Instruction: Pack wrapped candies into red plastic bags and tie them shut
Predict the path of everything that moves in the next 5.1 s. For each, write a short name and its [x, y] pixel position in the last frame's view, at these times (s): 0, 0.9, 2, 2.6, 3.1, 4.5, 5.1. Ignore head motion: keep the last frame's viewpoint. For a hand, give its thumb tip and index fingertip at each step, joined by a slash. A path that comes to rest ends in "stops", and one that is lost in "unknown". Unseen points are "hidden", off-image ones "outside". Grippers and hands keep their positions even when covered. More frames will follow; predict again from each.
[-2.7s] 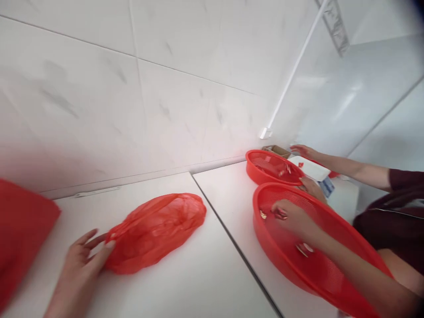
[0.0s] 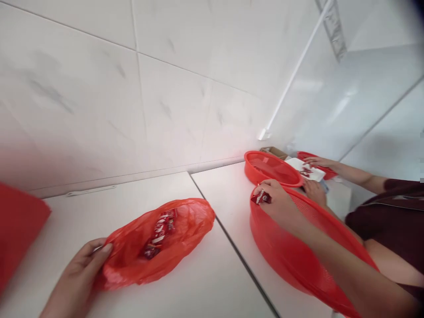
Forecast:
small red plastic bag: [158, 243] [164, 245] [158, 244] [142, 232] [147, 226] [147, 263] [150, 258]
handful of wrapped candies: [160, 233] [160, 233] [158, 232] [137, 227] [135, 221] hidden hidden
handful of wrapped candies: [261, 197] [174, 240] [175, 229] [150, 223] [143, 217] hidden hidden
left hand: [120, 245]/[114, 242] [109, 247]/[109, 248] [87, 242]/[84, 236] [81, 235]/[70, 211] [59, 222]/[63, 207] [120, 228]/[129, 229] [128, 233]/[129, 238]
right hand: [262, 204]/[257, 203] [210, 214]/[215, 201] [207, 224]/[203, 220] [196, 191]/[197, 187] [195, 178]/[196, 182] [152, 208]/[124, 226] [151, 215]/[139, 210]

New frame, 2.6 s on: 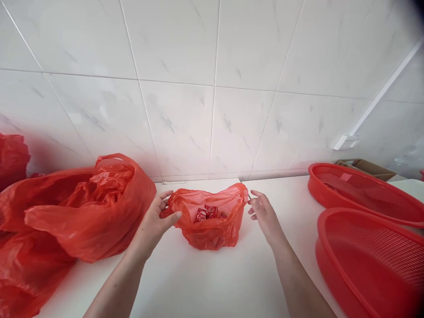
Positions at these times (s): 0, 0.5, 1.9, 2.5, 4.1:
small red plastic bag: [209, 218] [212, 214] [212, 241] [213, 239] hidden
left hand: [182, 207]/[174, 191] [173, 197]/[173, 188] [200, 210]/[205, 212] [203, 215]/[203, 219] unknown
right hand: [253, 196]/[251, 192] [253, 184]/[253, 188] [221, 201]/[202, 209] [217, 207]/[209, 201] [228, 209]/[228, 207]

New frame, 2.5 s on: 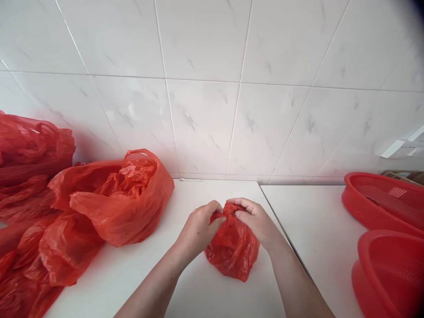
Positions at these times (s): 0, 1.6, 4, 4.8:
small red plastic bag: [232, 245] hidden outside outside
large red bag stuffed with bags: [119, 199] [119, 199] [123, 196] [132, 198]
right hand: [237, 211]/[228, 203] [245, 213]/[244, 210] [244, 212]/[241, 210] [160, 228]/[176, 198]

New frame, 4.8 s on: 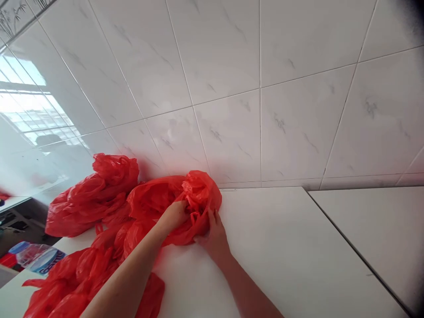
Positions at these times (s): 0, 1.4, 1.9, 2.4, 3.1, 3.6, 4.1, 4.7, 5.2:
crumpled bunch of red bags: hidden hidden hidden hidden [172, 197] [157, 168] [215, 88] [235, 185] [222, 187]
small red plastic bag: hidden hidden hidden hidden hidden hidden [263, 184] [260, 202] [260, 202]
left hand: [191, 214]/[191, 213] [176, 204]/[177, 199] [175, 209]/[176, 208] [166, 209]/[169, 194] [167, 205]/[170, 201] [164, 175]/[158, 174] [209, 99]/[203, 99] [232, 189]/[230, 181] [247, 215]/[244, 189]
right hand: [203, 236]/[213, 207] [199, 243]/[195, 217] [199, 249]/[195, 222] [201, 245]/[198, 218] [201, 245]/[200, 218] [201, 249]/[193, 221] [201, 244]/[199, 217] [203, 243]/[202, 215] [217, 226]/[215, 224]

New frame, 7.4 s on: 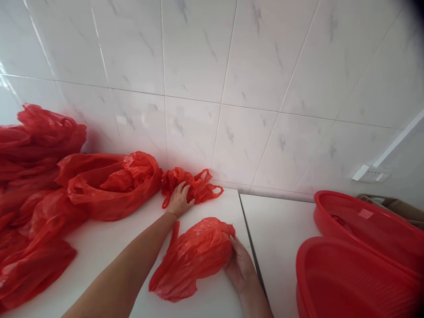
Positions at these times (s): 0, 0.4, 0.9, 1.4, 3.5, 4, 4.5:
small red plastic bag: [195, 256] [197, 261] [201, 230] [205, 235] [194, 250] [189, 265] [198, 260]
left hand: [191, 199]/[189, 186] [191, 212]/[193, 203] [169, 244]/[179, 212] [188, 254]/[195, 234] [173, 221]/[179, 216] [185, 262]/[181, 259] unknown
right hand: [229, 234]/[225, 227] [228, 233]/[223, 232] [229, 231]/[228, 226] [185, 249]/[180, 242] unknown

